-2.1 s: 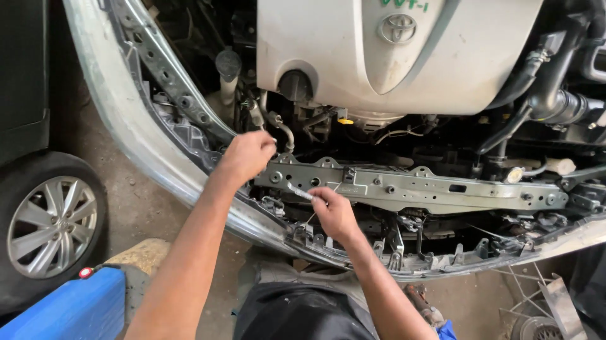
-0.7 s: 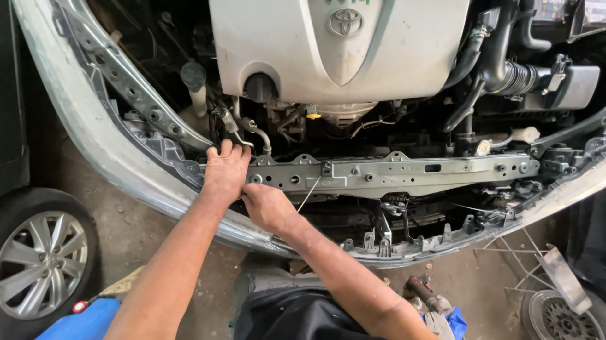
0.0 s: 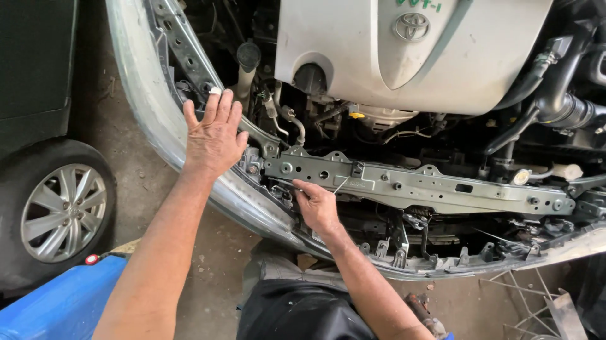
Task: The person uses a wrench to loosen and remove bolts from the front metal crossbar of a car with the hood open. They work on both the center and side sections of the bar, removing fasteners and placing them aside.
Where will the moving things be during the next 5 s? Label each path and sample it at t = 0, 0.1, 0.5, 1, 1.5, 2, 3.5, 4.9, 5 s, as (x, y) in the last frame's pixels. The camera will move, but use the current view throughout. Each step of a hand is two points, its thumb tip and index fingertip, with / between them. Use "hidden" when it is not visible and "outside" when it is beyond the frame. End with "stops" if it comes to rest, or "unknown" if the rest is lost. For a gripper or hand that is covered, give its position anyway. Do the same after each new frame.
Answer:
silver metal wrench: (289, 184) (291, 184) (275, 185) (275, 185) (284, 188) (275, 187) (281, 183) (293, 181) (289, 185)
right hand: (297, 191)/(296, 180) (300, 191)/(300, 180) (278, 188)/(276, 180) (276, 185)/(276, 178) (295, 200)/(294, 187) (274, 187)/(273, 177) (284, 190)/(283, 180) (300, 186)/(307, 184) (294, 188)/(302, 188)

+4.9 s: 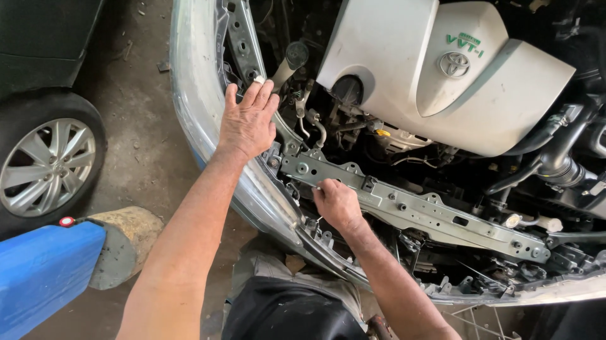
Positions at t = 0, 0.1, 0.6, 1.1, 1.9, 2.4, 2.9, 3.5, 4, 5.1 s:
silver metal wrench: (308, 184) (304, 187) (302, 186) (301, 185) (302, 183) (295, 181) (300, 182) (284, 178) (299, 183) (302, 184)
right hand: (314, 190)/(320, 189) (308, 191)/(316, 192) (307, 191)/(315, 193) (308, 190)/(315, 191) (306, 188)/(315, 190) (299, 187)/(304, 187) (304, 186)/(314, 188) (285, 177)/(293, 178) (305, 188)/(313, 190) (308, 189)/(313, 189)

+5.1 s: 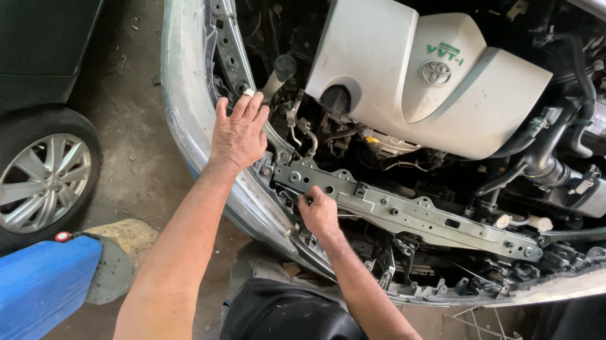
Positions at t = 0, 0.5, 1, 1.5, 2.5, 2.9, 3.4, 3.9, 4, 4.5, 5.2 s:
silver metal wrench: (294, 191) (281, 185) (292, 190) (292, 191) (290, 190) (294, 191) (276, 180) (294, 193) (293, 193) (273, 176) (292, 190)
right hand: (300, 196)/(306, 196) (283, 187)/(289, 187) (298, 194)/(303, 195) (303, 195)/(306, 198) (293, 191)/(293, 184) (304, 199)/(310, 200) (276, 184)/(283, 183) (302, 201)/(309, 203) (301, 201)/(309, 202) (274, 183)/(280, 185) (300, 198)/(305, 197)

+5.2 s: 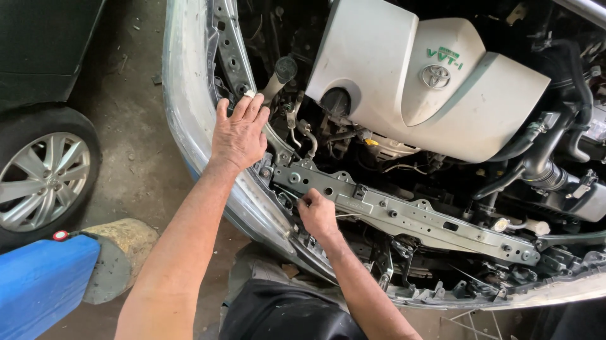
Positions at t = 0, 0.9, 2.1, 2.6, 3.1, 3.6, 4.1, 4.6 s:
silver metal wrench: (293, 194) (293, 196) (294, 190) (295, 194) (274, 185) (294, 191) (288, 192) (275, 191)
left hand: (262, 135)/(263, 109) (260, 134)/(262, 108) (259, 135)/(260, 110) (259, 136)/(260, 110) (266, 136)/(261, 114) (297, 210)/(288, 195) (302, 201)/(286, 196) (277, 187)/(279, 187)
right hand: (300, 201)/(305, 200) (304, 200)/(308, 200) (302, 195)/(306, 190) (305, 201)/(311, 199) (274, 187)/(279, 182) (299, 190)/(305, 186) (296, 203)/(307, 200) (295, 203)/(300, 198)

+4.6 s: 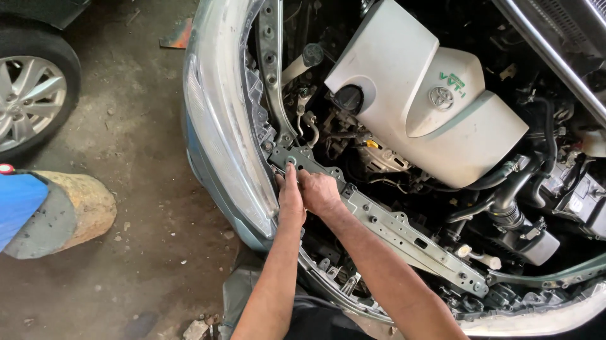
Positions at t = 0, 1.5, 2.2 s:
left hand: (286, 166)/(280, 171) (272, 172)/(292, 165) (275, 170)/(300, 163)
right hand: (298, 186)/(302, 182) (290, 175)/(297, 174) (298, 182)/(304, 177)

